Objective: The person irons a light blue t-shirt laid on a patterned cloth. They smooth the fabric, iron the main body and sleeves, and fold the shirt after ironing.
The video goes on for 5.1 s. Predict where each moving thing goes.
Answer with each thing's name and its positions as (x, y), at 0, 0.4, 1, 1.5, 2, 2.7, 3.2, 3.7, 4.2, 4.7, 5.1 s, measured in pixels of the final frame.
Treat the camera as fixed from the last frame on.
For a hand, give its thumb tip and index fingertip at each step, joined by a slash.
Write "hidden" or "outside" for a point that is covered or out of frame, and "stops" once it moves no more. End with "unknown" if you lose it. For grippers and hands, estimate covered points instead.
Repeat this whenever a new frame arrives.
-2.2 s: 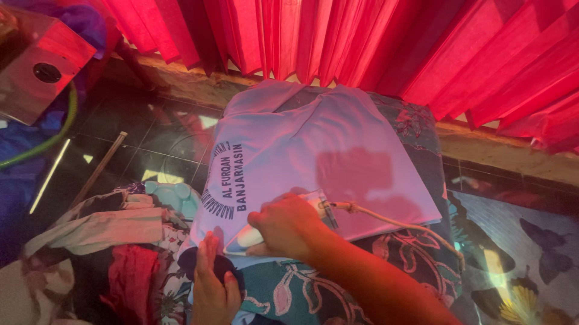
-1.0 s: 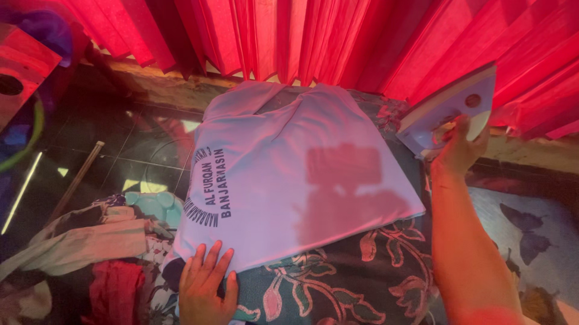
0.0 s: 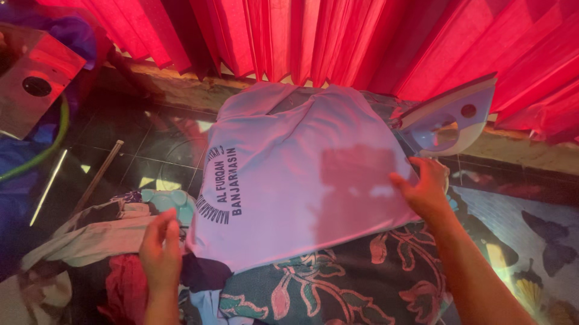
light blue printed long-sleeve t-shirt: (299, 176) (292, 174) (278, 169) (287, 171) (300, 188) (297, 188) (297, 192) stops
left hand: (173, 225)/(171, 215) (191, 204)/(193, 206) (204, 212)/(193, 200) (220, 221)/(206, 202) (264, 259)/(262, 249) (259, 259)/(255, 243) (256, 282)/(250, 258) (238, 285)/(247, 267) (231, 259)/(239, 253) (241, 240)/(255, 229) (247, 232)/(240, 217)
right hand: (394, 174)/(418, 155) (374, 152)/(375, 144) (395, 65)/(422, 38) (279, 266)/(288, 261) (454, 274)/(433, 252) (358, 213)/(356, 195) (364, 266)/(359, 234) outside/(392, 292) outside/(395, 302) (398, 315)/(390, 300) (357, 205)/(370, 186)

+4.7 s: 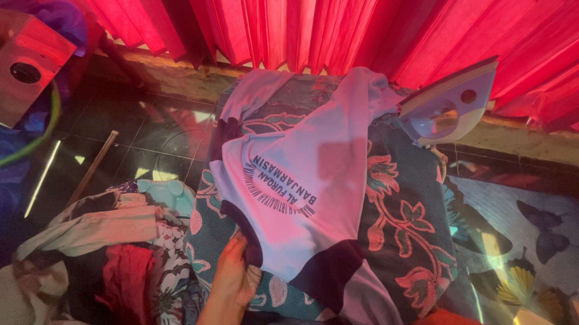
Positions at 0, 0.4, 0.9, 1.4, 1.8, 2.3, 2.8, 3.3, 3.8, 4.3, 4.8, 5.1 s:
left hand: (243, 231)/(258, 220) (250, 223)/(243, 208) (268, 232)/(263, 220) (256, 220)/(259, 218) (247, 226)/(240, 239) (264, 289)/(247, 243) (246, 278)/(248, 269) (300, 261)/(299, 222) (231, 226)/(224, 217) (245, 218)/(236, 221) (221, 201)/(224, 189) (203, 190)/(201, 191)
right hand: (400, 307)/(391, 292) (360, 198)/(374, 179) (365, 172)/(368, 161) (368, 160)/(369, 154) (370, 156)/(372, 150) (335, 313)/(333, 277) (361, 318)/(361, 306) (320, 265)/(319, 220) (326, 263)/(325, 217) (326, 257)/(327, 216) (265, 287)/(258, 268) (265, 279)/(262, 271)

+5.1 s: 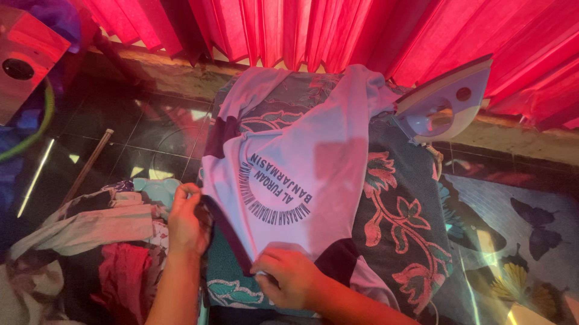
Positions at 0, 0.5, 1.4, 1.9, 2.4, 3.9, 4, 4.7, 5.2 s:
blue and white clothes iron: (444, 103) (444, 103) (444, 103) (444, 103) (444, 103) (312, 215) (308, 214) (295, 240) (297, 237)
left hand: (197, 189)/(195, 190) (237, 161)/(240, 164) (270, 148)/(263, 132) (271, 134)/(266, 123) (291, 239)/(295, 190) (267, 282)/(234, 237) (258, 275)/(234, 237) (238, 270)/(233, 239) (236, 270)/(232, 239)
right hand: (260, 278)/(256, 270) (259, 280)/(254, 274) (260, 283)/(256, 274) (260, 281)/(258, 268) (321, 247)/(330, 197) (305, 239)/(312, 216) (300, 237)/(308, 213) (301, 279)/(300, 253) (302, 276)/(302, 251)

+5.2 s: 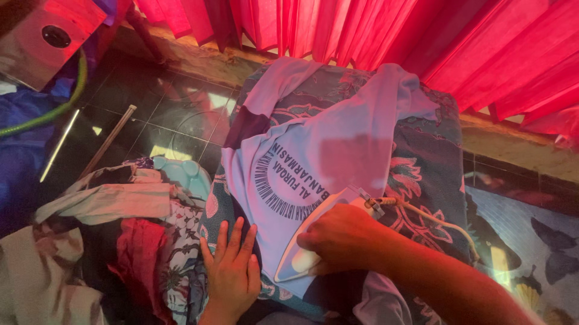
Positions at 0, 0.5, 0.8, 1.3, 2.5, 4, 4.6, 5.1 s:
blue and white clothes iron: (322, 233) (323, 234) (329, 215) (324, 223) (326, 232) (321, 230) (331, 220) (326, 229)
right hand: (321, 273)/(323, 247) (315, 273)/(318, 246) (318, 246)/(320, 221) (315, 257)/(319, 232) (327, 270)/(325, 244) (316, 267)/(318, 240) (320, 249)/(323, 222) (325, 265)/(322, 239)

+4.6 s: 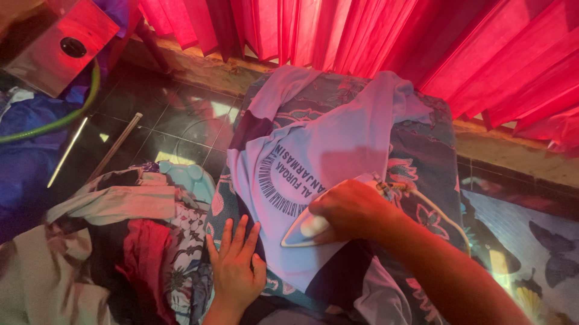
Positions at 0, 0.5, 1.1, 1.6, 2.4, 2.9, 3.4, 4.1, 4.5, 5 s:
blue and white clothes iron: (331, 215) (327, 224) (326, 230) (345, 223) (471, 175) stops
light blue printed long-sleeve t-shirt: (317, 173) (317, 173) (317, 173) (317, 173) (317, 173) (319, 170) (317, 139) (319, 108) (319, 119) (315, 119)
left hand: (257, 258)/(256, 225) (256, 259)/(256, 225) (256, 259)/(256, 225) (257, 260)/(257, 228) (280, 275)/(282, 258) (267, 209)/(268, 201) (228, 95)/(230, 97) (265, 104)/(255, 100) (330, 195)/(329, 194) (325, 232)/(320, 222)
right hand: (321, 242)/(323, 217) (325, 257)/(323, 233) (328, 266)/(325, 240) (345, 251)/(352, 225) (485, 189)/(489, 175) (376, 307)/(380, 286) (391, 236)/(374, 221) (366, 209)/(353, 201) (376, 224)/(363, 211) (366, 259)/(366, 241)

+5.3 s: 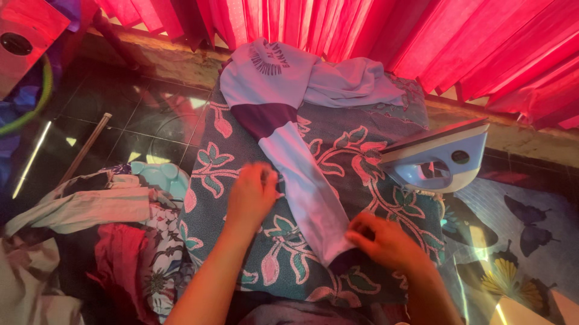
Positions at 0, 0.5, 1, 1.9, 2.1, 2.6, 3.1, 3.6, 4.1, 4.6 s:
left hand: (274, 174)/(269, 172) (253, 126)/(242, 125) (238, 98)/(230, 97) (289, 171)/(276, 172) (282, 162)/(275, 165) (276, 176)/(273, 168) (325, 254)/(322, 248) (325, 268)/(313, 258) (333, 277)/(323, 271) (332, 294)/(334, 285)
right hand: (351, 237)/(352, 231) (306, 123)/(305, 126) (295, 94)/(304, 99) (332, 212)/(343, 207) (343, 209)/(348, 205) (335, 240)/(337, 221) (343, 249)/(344, 224) (339, 258)/(339, 236) (341, 259)/(344, 242) (353, 257)/(350, 242)

